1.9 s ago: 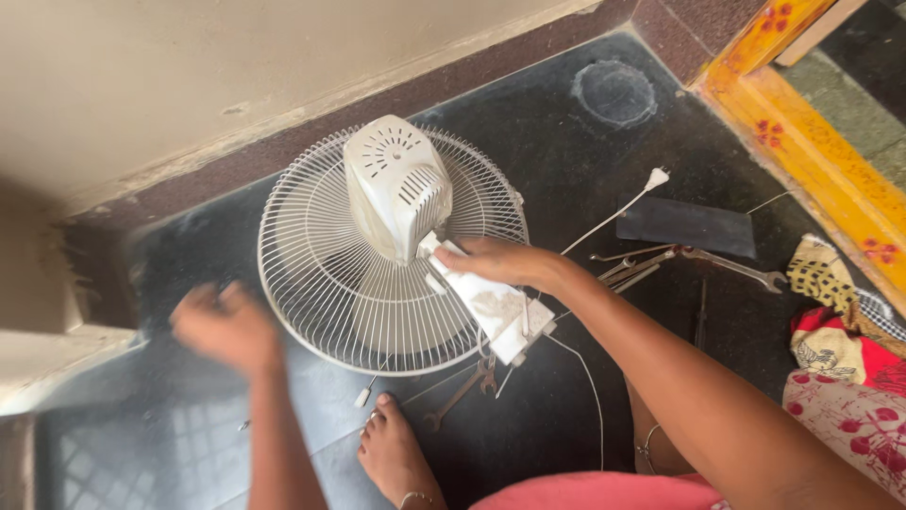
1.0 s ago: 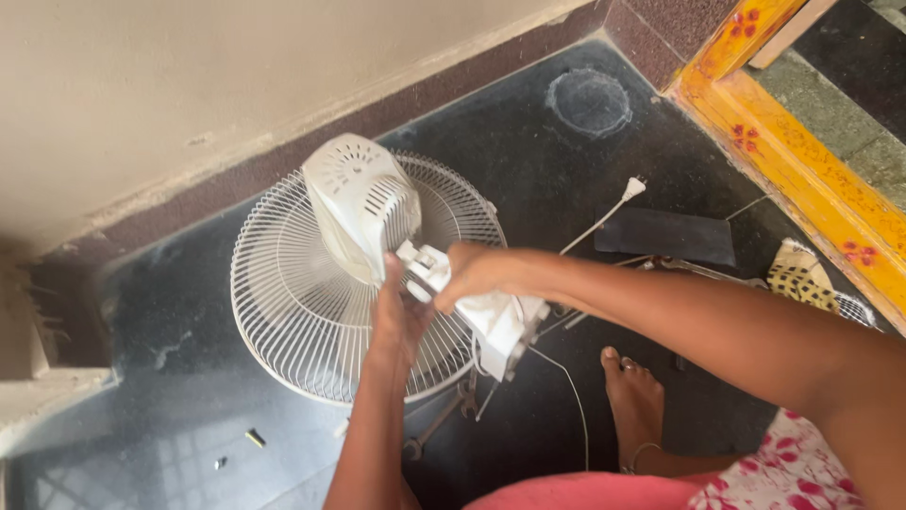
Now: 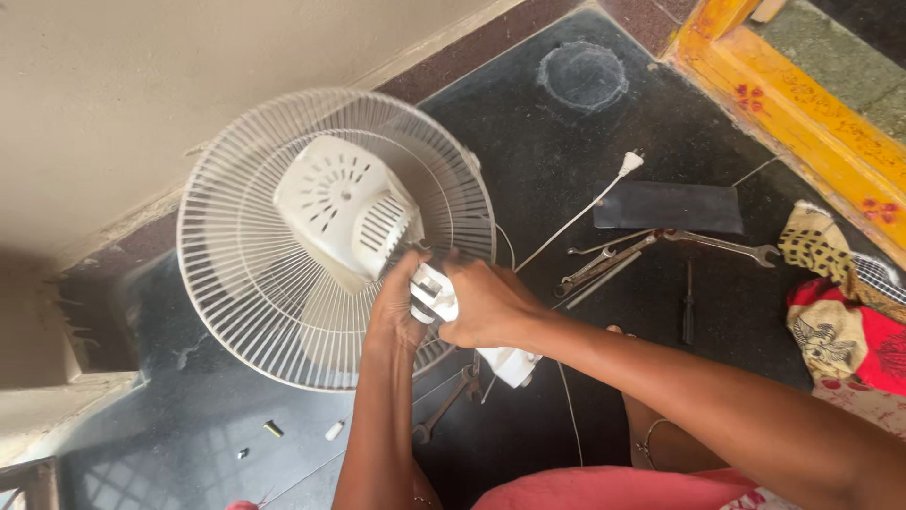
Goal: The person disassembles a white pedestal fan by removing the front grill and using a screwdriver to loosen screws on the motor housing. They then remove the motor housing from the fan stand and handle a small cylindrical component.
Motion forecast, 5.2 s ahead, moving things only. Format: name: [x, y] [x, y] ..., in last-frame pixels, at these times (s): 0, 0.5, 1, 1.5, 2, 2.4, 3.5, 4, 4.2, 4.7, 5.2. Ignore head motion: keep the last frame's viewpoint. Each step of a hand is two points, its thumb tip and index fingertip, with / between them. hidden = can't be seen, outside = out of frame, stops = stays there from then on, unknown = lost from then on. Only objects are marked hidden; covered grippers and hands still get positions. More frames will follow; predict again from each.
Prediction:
white fan head with wire grill: [340, 234] [309, 218] [330, 229] [330, 224] [328, 211] [340, 227] [360, 261] stops
white plastic fan stand: [481, 326] [483, 329] [488, 326] [497, 321] [499, 327] [529, 304] [521, 266] [511, 277] [509, 270] [516, 244] [512, 261]
left hand: [428, 254]/[435, 250] [411, 246]/[424, 237] [413, 244]/[422, 242] [417, 240]/[422, 245] [419, 234]/[425, 241] [410, 227]/[405, 240] [383, 228]/[400, 229] [392, 234]/[397, 242] [396, 231]/[401, 239] [408, 240]/[413, 247] [404, 234]/[413, 245]
right hand: [455, 325]/[458, 288] [441, 329]/[451, 303] [452, 327]/[454, 287] [462, 328]/[460, 251] [474, 327]/[466, 266] [502, 314]/[489, 261] [487, 277]/[457, 237] [497, 295]/[450, 243] [500, 286]/[450, 240] [504, 271]/[467, 237] [489, 294]/[450, 246]

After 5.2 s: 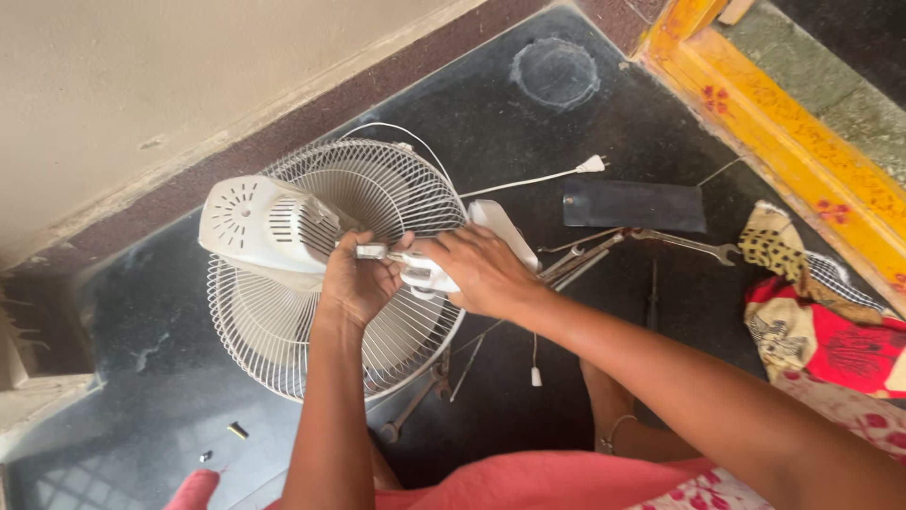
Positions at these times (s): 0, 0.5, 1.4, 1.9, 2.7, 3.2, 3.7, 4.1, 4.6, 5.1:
white plastic fan stand: [474, 255] [475, 272] [480, 258] [485, 276] [480, 245] [497, 263] [477, 283] stops
left hand: [369, 229]/[378, 240] [366, 249]/[367, 249] [385, 244]/[390, 249] [382, 261]/[396, 258] [423, 292]/[428, 274] [427, 270]/[425, 255] [427, 256]/[410, 270] [415, 260]/[412, 271] [432, 271]/[403, 259] [432, 265]/[402, 261]
right hand: [453, 288]/[412, 241] [488, 226]/[505, 190] [501, 239]/[508, 241] [485, 238]/[489, 219] [496, 279]/[463, 237] [487, 252]/[471, 247] [457, 282]/[453, 248] stops

